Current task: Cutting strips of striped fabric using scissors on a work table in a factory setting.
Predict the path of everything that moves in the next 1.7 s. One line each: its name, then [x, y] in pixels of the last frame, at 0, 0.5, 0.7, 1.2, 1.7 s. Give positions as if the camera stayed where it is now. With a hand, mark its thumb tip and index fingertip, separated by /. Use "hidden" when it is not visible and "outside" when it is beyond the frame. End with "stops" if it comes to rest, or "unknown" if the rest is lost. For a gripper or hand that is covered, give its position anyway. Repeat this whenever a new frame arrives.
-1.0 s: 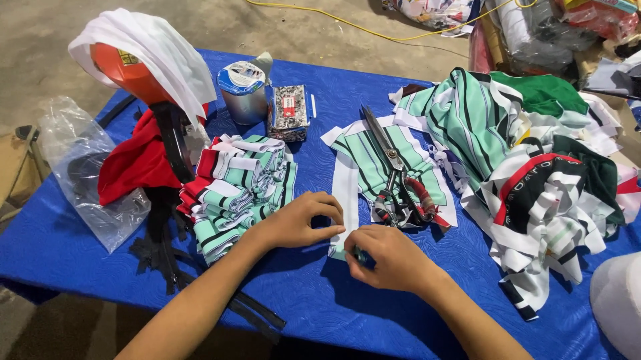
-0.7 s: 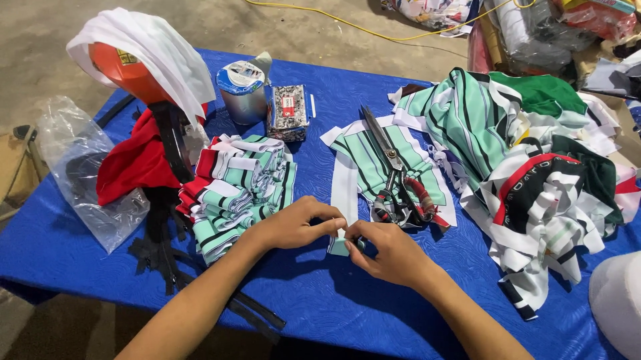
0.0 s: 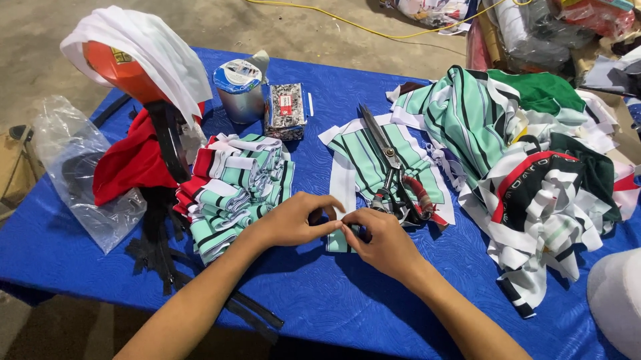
left hand: [341, 224]/[345, 215] [334, 231]/[338, 224] [336, 230]/[338, 224] [340, 241]/[340, 242] [340, 240]/[342, 231]
right hand: [343, 227]/[341, 224] [345, 252]/[350, 238] [345, 249]/[349, 240] [341, 255]/[349, 252] [344, 237]/[348, 231]

